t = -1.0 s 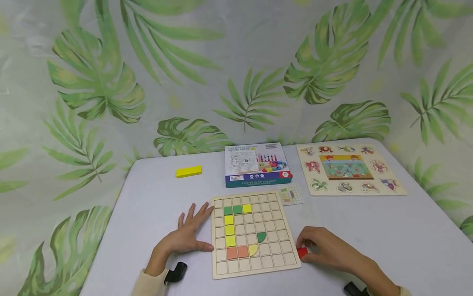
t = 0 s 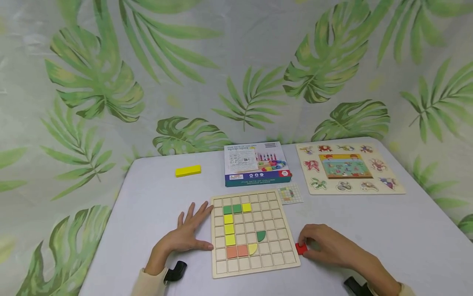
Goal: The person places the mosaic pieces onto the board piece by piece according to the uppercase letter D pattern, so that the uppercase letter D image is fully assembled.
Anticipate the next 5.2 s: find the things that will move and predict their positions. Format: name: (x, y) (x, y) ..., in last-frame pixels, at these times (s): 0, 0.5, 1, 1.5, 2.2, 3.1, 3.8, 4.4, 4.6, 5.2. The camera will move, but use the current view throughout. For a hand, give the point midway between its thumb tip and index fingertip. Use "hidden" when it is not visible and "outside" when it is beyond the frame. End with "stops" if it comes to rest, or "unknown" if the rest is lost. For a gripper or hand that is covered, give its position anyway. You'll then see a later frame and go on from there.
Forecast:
red square mosaic piece: (301, 248) (288, 238) (268, 230) (260, 227) stops
green quarter-circle mosaic piece: hidden hidden hidden hidden hidden hidden (313, 234) (302, 230) (293, 226) (261, 214)
right hand: (303, 250) (290, 241) (270, 231) (261, 228) (262, 225) (304, 229) (313, 236) (305, 228) (295, 223) (264, 211)

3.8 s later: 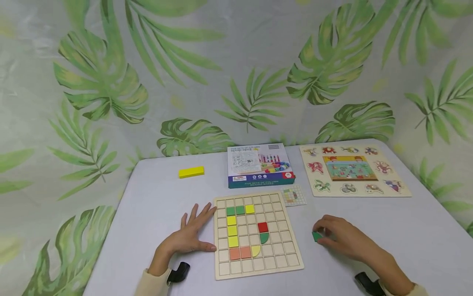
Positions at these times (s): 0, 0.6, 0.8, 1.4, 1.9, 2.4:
green quarter-circle mosaic piece: (316, 236) (305, 232) (296, 228) (264, 216) (260, 217) (260, 218)
right hand: (316, 238) (308, 230) (299, 225) (267, 212) (263, 214) (263, 215)

